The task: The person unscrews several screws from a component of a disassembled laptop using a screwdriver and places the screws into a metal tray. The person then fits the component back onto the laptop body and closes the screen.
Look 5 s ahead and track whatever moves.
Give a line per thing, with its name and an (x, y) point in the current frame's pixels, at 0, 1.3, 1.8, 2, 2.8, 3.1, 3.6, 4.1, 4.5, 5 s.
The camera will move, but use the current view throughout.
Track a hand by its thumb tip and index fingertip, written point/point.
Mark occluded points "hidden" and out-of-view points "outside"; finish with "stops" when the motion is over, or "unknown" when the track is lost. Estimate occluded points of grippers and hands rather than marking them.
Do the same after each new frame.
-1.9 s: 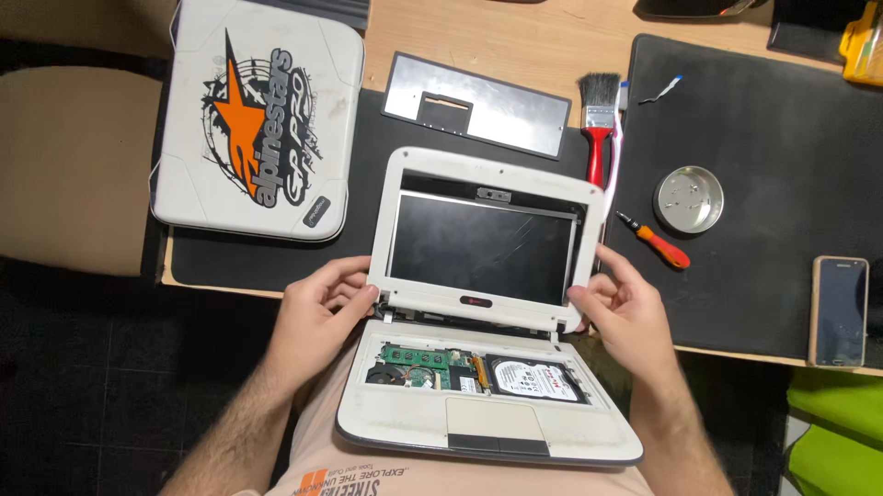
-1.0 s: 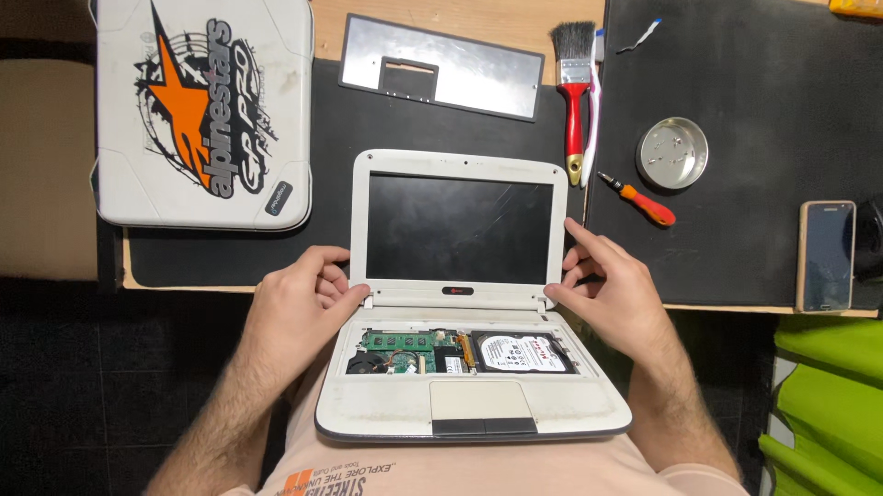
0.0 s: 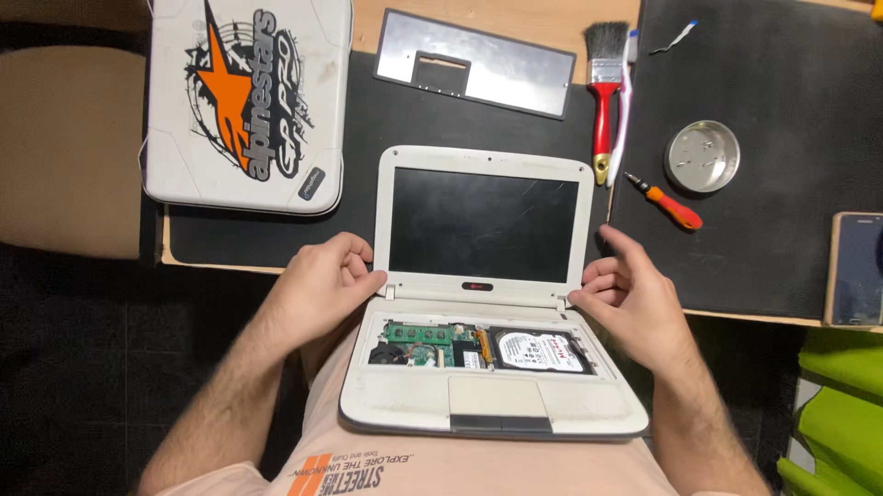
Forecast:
white laptop: (483, 300) (487, 272) (489, 271) (491, 268) stops
white screen bezel: (483, 226) (493, 181) (497, 183) (504, 180) stops
left hand: (374, 278)/(368, 259) (381, 248)/(393, 210) (380, 250)/(390, 211) (389, 250)/(392, 213) (427, 259)/(381, 203) (445, 257)/(375, 185) (447, 260)/(358, 126) (463, 262)/(397, 119) (392, 230)/(398, 183) (381, 187)/(400, 166)
right hand: (574, 302)/(606, 231) (588, 268)/(600, 201) (590, 267)/(595, 205) (587, 269)/(599, 207) (547, 274)/(664, 154) (532, 262)/(647, 137) (528, 269)/(651, 144) (518, 268)/(621, 142) (589, 249)/(595, 195) (616, 208)/(608, 186)

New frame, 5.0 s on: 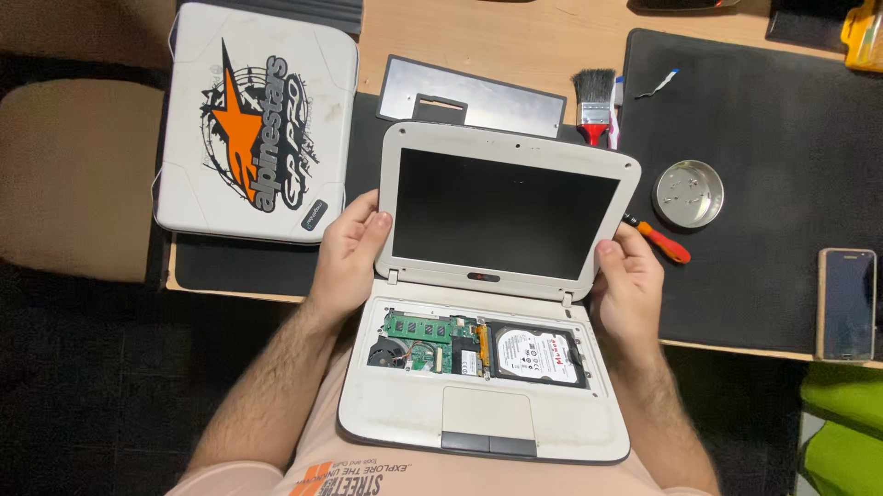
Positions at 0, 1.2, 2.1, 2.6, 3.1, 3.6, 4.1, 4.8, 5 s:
white laptop: (490, 292) (487, 295) (487, 295) (485, 294) (490, 304) (493, 340) stops
white screen bezel: (502, 208) (497, 212) (498, 211) (496, 210) (503, 225) (510, 278) (505, 275) (511, 271) (517, 274)
left hand: (382, 215)/(400, 195) (380, 175)/(402, 156) (385, 136)/(410, 123) (383, 135)/(409, 127) (395, 152)/(420, 148) (438, 255)/(448, 244) (441, 242)/(450, 235) (481, 238)/(472, 238) (502, 246)/(491, 240)
right hand: (608, 239)/(600, 217) (620, 199)/(610, 180) (630, 175)/(615, 158) (630, 174)/(615, 158) (642, 192)/(631, 171) (633, 276)/(625, 264) (614, 260)/(618, 250) (586, 249)/(575, 243) (574, 251)/(572, 247)

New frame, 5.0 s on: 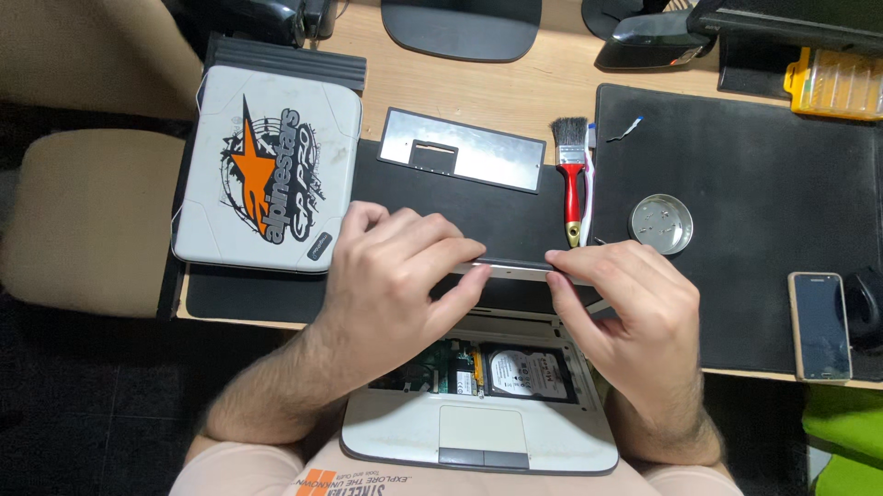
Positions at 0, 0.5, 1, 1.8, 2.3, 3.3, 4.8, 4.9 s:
white screen bezel: (502, 287) (506, 286) (506, 285) (496, 286) (496, 285) (498, 289) (488, 266) (485, 277)
left hand: (488, 262)/(479, 257) (488, 258)/(479, 256) (504, 267)/(475, 255) (379, 290)/(396, 272) (383, 295)/(402, 282) (400, 313)/(394, 289) (376, 283)/(381, 280) (375, 293)/(376, 285)
right hand: (551, 266)/(549, 262) (543, 265)/(539, 255) (521, 268)/(540, 258) (590, 313)/(587, 286) (578, 323)/(569, 307) (549, 322)/(564, 291) (584, 318)/(615, 261) (578, 327)/(607, 267)

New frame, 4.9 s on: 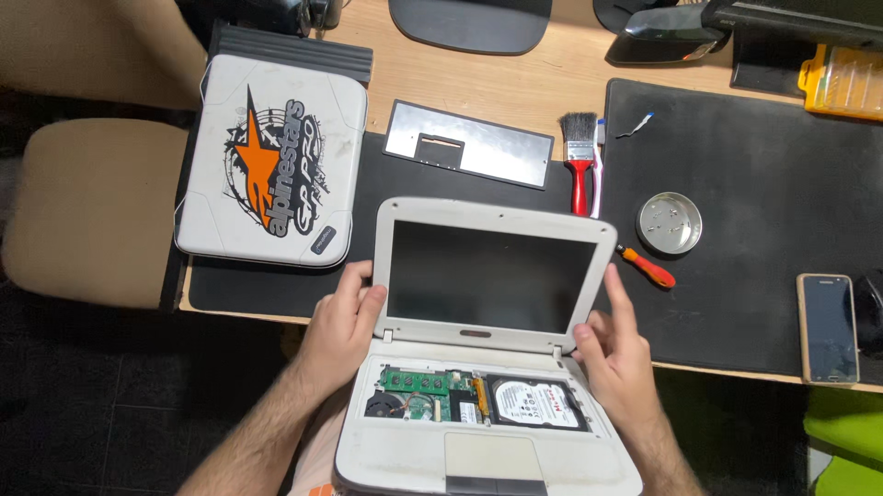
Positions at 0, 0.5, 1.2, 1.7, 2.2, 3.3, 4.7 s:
white screen bezel: (490, 274) (479, 281) stops
red and orange screwdriver: (644, 266) (644, 266) (644, 266) (644, 266) (639, 260) (695, 227) (552, 230)
round metal screw tray: (669, 223) (669, 223) (669, 223) (669, 223) (669, 223) (665, 226) (494, 281)
left hand: (379, 288)/(380, 280) (380, 294)/(373, 279) (390, 262)/(389, 226) (437, 274)/(421, 226) (467, 277)/(462, 231) (513, 245)/(522, 237) (498, 232)/(507, 235)
right hand: (583, 326)/(613, 266) (565, 327)/(589, 267) (553, 321)/(584, 270) (543, 368)/(561, 273) (640, 274)/(647, 256) (639, 243)/(688, 209) (545, 247)/(544, 207)

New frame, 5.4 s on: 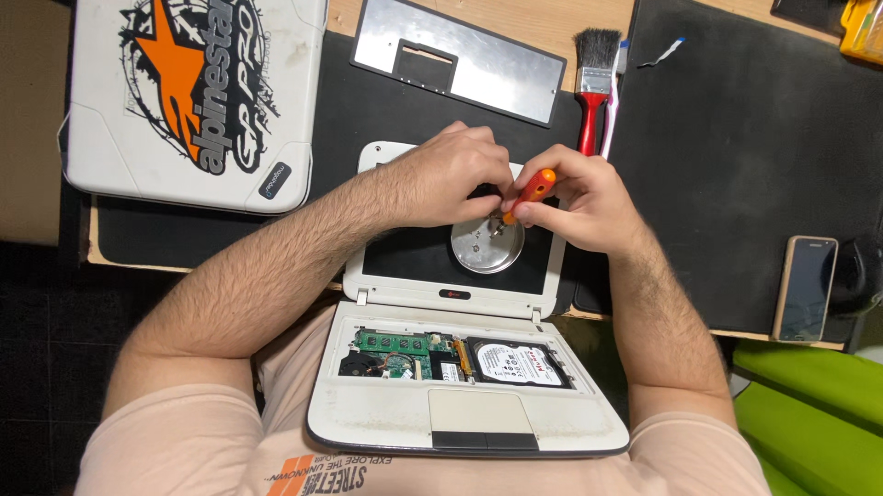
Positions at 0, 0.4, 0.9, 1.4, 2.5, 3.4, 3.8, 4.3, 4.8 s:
red and orange screwdriver: (527, 197) (603, 160) (633, 135) (624, 131) (632, 143) (610, 163) (621, 168) (627, 167) (630, 165)
tiny screw: hidden (541, 213) (571, 186) (570, 181) (577, 182) hidden hidden hidden hidden
left hand: (497, 204)/(498, 206) (499, 219)/(501, 215) (550, 183)/(544, 186) (532, 168)/(538, 171) (537, 174)/(554, 188) (551, 174)/(566, 162) (593, 185)/(590, 166) (595, 190)/(598, 176) (597, 186)/(602, 179)
right hand: (513, 212)/(515, 184) (588, 158)/(597, 129) (615, 125)/(630, 104) (607, 122)/(621, 103) (609, 144)/(629, 114) (595, 162)/(590, 146) (592, 164)/(622, 150) (597, 160)/(626, 154) (601, 168)/(622, 146)

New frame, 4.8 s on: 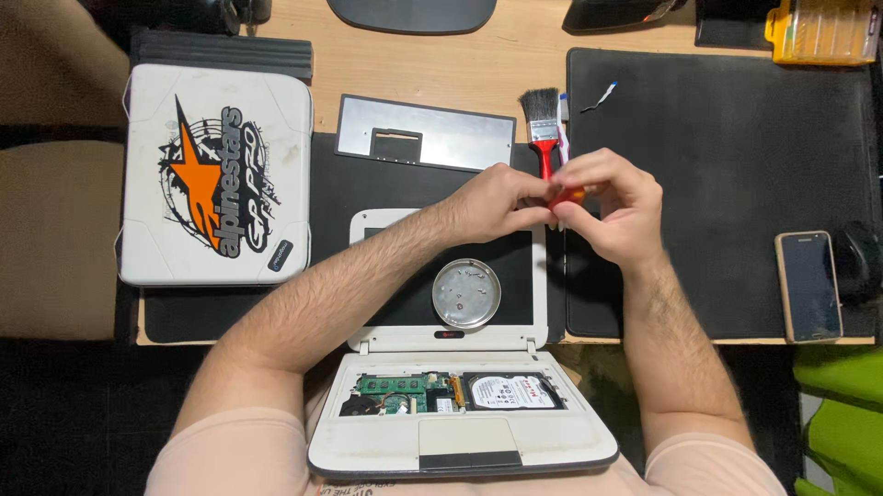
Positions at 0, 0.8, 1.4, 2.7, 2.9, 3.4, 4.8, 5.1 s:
red and orange screwdriver: (566, 197) (568, 201) (557, 202) (568, 203) (559, 203) (564, 202) (507, 240) (490, 261)
left hand: (557, 218)/(561, 212) (555, 222)/(559, 214) (550, 221)/(561, 213) (557, 222)/(562, 209) (550, 220)/(560, 209) (554, 219)/(559, 208) (408, 252)/(386, 276) (393, 294)/(370, 317)
right hand: (550, 202)/(563, 182) (550, 201)/(568, 187) (557, 201)/(570, 189) (555, 210)/(574, 190) (561, 205)/(565, 189) (552, 211)/(567, 191) (494, 252)/(496, 225) (479, 275)/(478, 250)

